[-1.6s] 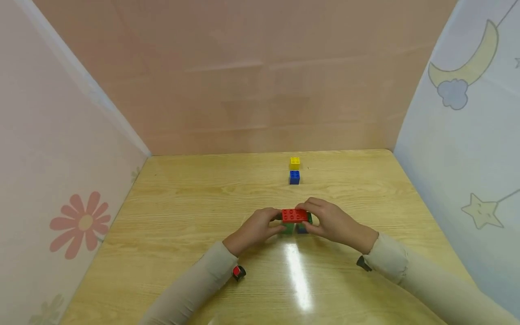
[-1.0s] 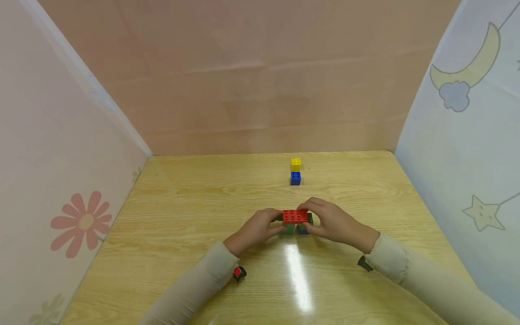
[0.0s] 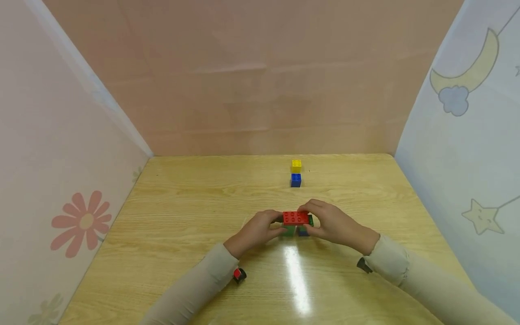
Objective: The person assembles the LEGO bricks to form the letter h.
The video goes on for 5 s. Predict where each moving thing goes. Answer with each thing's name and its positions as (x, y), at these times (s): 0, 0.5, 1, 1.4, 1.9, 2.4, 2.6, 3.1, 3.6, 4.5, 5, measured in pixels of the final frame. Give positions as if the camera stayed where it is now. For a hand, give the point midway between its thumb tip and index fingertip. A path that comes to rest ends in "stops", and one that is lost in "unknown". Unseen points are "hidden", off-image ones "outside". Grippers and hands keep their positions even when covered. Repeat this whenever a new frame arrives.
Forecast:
small blue LEGO brick: (296, 181) (296, 181) (296, 181) (296, 181) (296, 181) (295, 181) (295, 182) (299, 182) (298, 187) (290, 205) (289, 208)
right hand: (306, 222) (303, 218) (310, 193) (308, 184) (303, 179) (301, 180) (302, 181) (305, 181) (306, 186) (298, 207) (297, 210)

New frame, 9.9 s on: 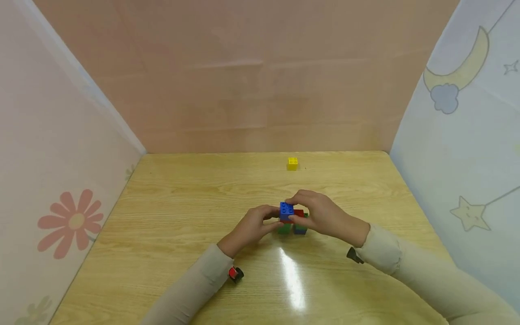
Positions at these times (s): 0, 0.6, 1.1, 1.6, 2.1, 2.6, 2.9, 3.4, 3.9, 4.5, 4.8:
right hand: (291, 215) (291, 215) (292, 216) (291, 215) (291, 215) (295, 205) (301, 187) (308, 169) (305, 170) (302, 169) (302, 167)

